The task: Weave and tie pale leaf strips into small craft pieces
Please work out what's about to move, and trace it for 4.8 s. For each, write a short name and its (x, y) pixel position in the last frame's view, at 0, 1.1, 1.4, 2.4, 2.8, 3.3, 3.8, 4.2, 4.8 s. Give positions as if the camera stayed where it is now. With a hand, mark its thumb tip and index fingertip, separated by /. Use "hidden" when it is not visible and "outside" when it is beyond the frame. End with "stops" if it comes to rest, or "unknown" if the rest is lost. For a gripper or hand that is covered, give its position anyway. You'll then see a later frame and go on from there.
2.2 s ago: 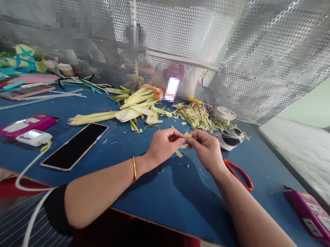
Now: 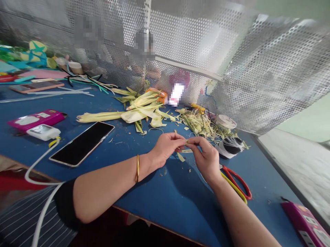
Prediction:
small folded pale leaf strip: (187, 142) (188, 143) (189, 142) (183, 136) (180, 132) (186, 125) (183, 128) stops
red and yellow handled scissors: (233, 180) (233, 180) (233, 180) (222, 172) (217, 168) (206, 146) (198, 152) stops
left hand: (188, 142)/(186, 142) (187, 143)/(187, 145) (190, 141)/(189, 144) (182, 136)/(183, 137) (181, 132)/(180, 133) (185, 125)/(182, 127) (182, 130)/(182, 129) stops
right hand: (190, 144)/(188, 145) (188, 143)/(188, 146) (190, 143)/(190, 147) (227, 174)/(228, 174) (228, 179)/(220, 160) (194, 149)/(198, 138) (190, 156)/(189, 144) (190, 154)/(189, 143) (191, 154)/(188, 146)

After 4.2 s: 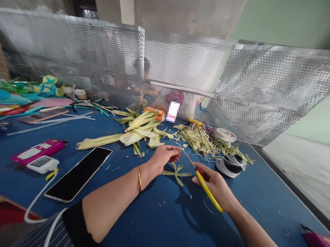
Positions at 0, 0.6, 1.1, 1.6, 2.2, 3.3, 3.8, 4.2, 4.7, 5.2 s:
small folded pale leaf strip: (182, 149) (181, 150) (181, 148) (181, 145) (181, 146) (177, 142) (178, 145) stops
red and yellow handled scissors: (200, 176) (200, 176) (207, 170) (202, 173) (201, 173) (200, 175) (201, 175) (202, 174) (198, 175) (197, 175)
left hand: (182, 151)/(181, 151) (180, 151)/(181, 151) (181, 149)/(181, 149) (182, 149)/(180, 146) (182, 149)/(181, 147) (179, 145)/(176, 144) (180, 149)/(180, 147) (179, 144)/(176, 145) (175, 142)/(175, 142) (176, 146)/(176, 146)
right hand: (191, 177)/(189, 163) (192, 177)/(189, 167) (198, 168)/(198, 161) (194, 171)/(194, 162) (193, 174)/(192, 161) (191, 178)/(192, 163) (194, 177)/(193, 164) stops

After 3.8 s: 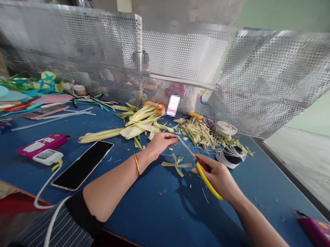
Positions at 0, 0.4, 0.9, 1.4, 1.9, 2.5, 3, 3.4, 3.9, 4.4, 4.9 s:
small folded pale leaf strip: (177, 137) (176, 138) (176, 135) (177, 137) (177, 136) (177, 138) (179, 138) (178, 138) (179, 137) (194, 154) (196, 157)
red and yellow handled scissors: (200, 166) (201, 165) (197, 166) (196, 165) (195, 165) (195, 166) (194, 167) (193, 167) (204, 164) (204, 175) (204, 181)
left hand: (179, 141)/(179, 139) (178, 137)/(176, 137) (174, 134)/(174, 135) (175, 139)/(175, 138) (174, 137)/(174, 137) (176, 139)/(177, 139) (178, 140)/(179, 139) (177, 140)/(178, 139) (178, 137)/(178, 138) (195, 154)/(192, 155) (197, 160)/(198, 162)
right hand: (193, 168)/(192, 156) (192, 166)/(194, 154) (191, 168)/(192, 154) (192, 166)/(192, 154) (191, 167)/(192, 153) (191, 166)/(192, 154) (190, 166)/(190, 155) (190, 166)/(189, 155) (203, 164)/(204, 157) (201, 164)/(200, 162) (198, 161)/(197, 161)

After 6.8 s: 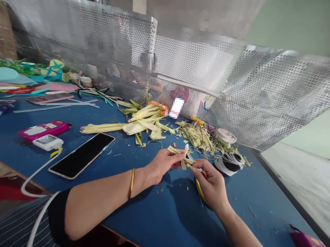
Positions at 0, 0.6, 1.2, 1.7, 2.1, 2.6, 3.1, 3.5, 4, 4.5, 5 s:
small folded pale leaf strip: (189, 162) (189, 167) (189, 166) (192, 167) (193, 169) (196, 165) (196, 166) (196, 167) (197, 168) (196, 167) (194, 167)
knotted pale leaf craft piece: (183, 157) (187, 168) (186, 166) (187, 168) (189, 171) (190, 168) (188, 170) (188, 170) (186, 173) (183, 173) (185, 170)
left hand: (189, 155)/(188, 154) (193, 158)/(195, 170) (192, 160)/(190, 167) (191, 163)/(191, 170) (191, 168)/(191, 174) (195, 168)/(190, 167) (196, 169)/(189, 166) (195, 168)/(189, 164) (197, 170)/(190, 167) (194, 170)/(188, 167) (197, 175)/(191, 170)
right hand: (192, 167)/(192, 171) (191, 167)/(192, 172) (196, 167)/(192, 164) (192, 173)/(184, 175) (191, 169)/(192, 173) (194, 165)/(196, 169) (193, 165)/(194, 166) (192, 166)/(193, 167) (195, 168)/(195, 169) (195, 169)/(189, 169) (193, 167)/(197, 181)

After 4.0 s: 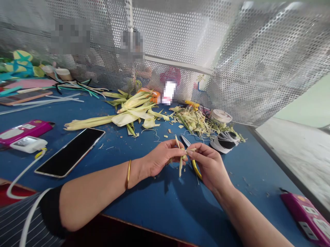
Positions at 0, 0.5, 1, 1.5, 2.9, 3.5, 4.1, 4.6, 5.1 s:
small folded pale leaf strip: (190, 151) (189, 151) (188, 150) (187, 150) (181, 143) (179, 141) (179, 141) (178, 140) (177, 139)
knotted pale leaf craft piece: (182, 157) (179, 158) (181, 155) (177, 155) (172, 148) (170, 147) stops
black spool of white cord: (225, 141) (225, 141) (225, 141) (225, 141) (226, 142) (238, 149) (251, 150) stops
left hand: (190, 152)/(184, 151) (188, 153)/(182, 151) (190, 157)/(185, 154) (186, 152)/(183, 152) (179, 144)/(178, 147) (177, 143)/(177, 146) (179, 143)/(176, 146) (177, 142)/(175, 145) (177, 142)/(174, 145)
right hand: (188, 151)/(189, 152) (189, 152)/(183, 153) (187, 151)/(192, 163) (188, 153)/(182, 146) (209, 137)/(210, 136) (233, 145)/(242, 137) (210, 135)/(216, 142) (190, 131)/(195, 133) (194, 122)/(197, 119)

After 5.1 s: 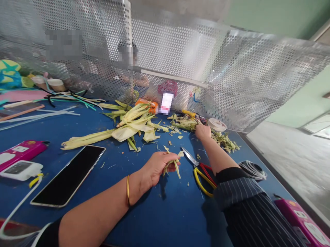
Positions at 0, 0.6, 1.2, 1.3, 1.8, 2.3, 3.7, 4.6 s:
red and yellow handled scissors: (200, 172) (200, 172) (200, 172) (200, 172) (200, 172) (200, 172) (249, 200) hidden
left hand: (181, 157)/(179, 160) (181, 157)/(179, 160) (180, 157)/(179, 160) (180, 157)/(179, 160) (181, 160)/(182, 163) (179, 158)/(181, 162) (176, 152)/(174, 153) (175, 152)/(175, 154)
right hand: (192, 132)/(195, 129) (194, 141)/(191, 140) (192, 135)/(189, 133) (199, 135)/(196, 135) (203, 146)/(202, 147) (188, 164)/(187, 168) (242, 201)/(233, 182) unknown

